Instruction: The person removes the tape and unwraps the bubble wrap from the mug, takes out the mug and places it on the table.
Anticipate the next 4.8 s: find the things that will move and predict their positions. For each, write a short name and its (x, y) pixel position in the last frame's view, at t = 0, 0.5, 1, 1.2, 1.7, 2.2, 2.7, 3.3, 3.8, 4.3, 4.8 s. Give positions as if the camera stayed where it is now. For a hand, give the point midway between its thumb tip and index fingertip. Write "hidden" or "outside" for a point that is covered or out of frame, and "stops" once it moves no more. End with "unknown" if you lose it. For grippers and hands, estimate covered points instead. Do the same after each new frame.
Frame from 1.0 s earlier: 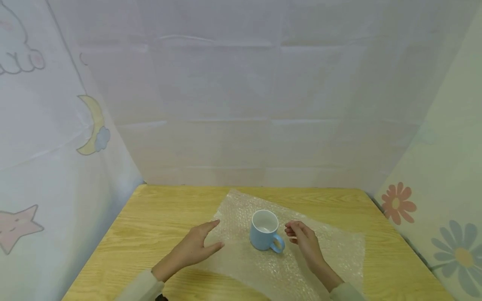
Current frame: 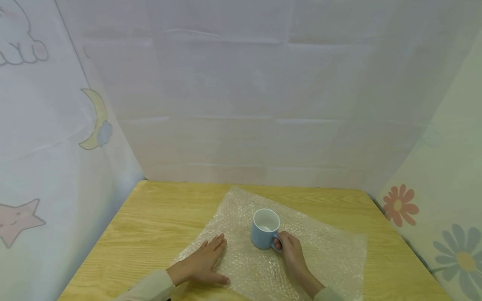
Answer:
light blue mug: (265, 229) (266, 229) (266, 230) (266, 229) (274, 226) (285, 226) (296, 224) (313, 225) (326, 227) (336, 227) (342, 230)
clear bubble wrap sheet: (277, 255) (277, 255) (277, 255) (277, 254) (269, 250) (263, 243) (257, 239) stops
right hand: (282, 239) (283, 239) (286, 238) (288, 238) (297, 234) (308, 232) (320, 230) (339, 231) (353, 234) (363, 234) (369, 238)

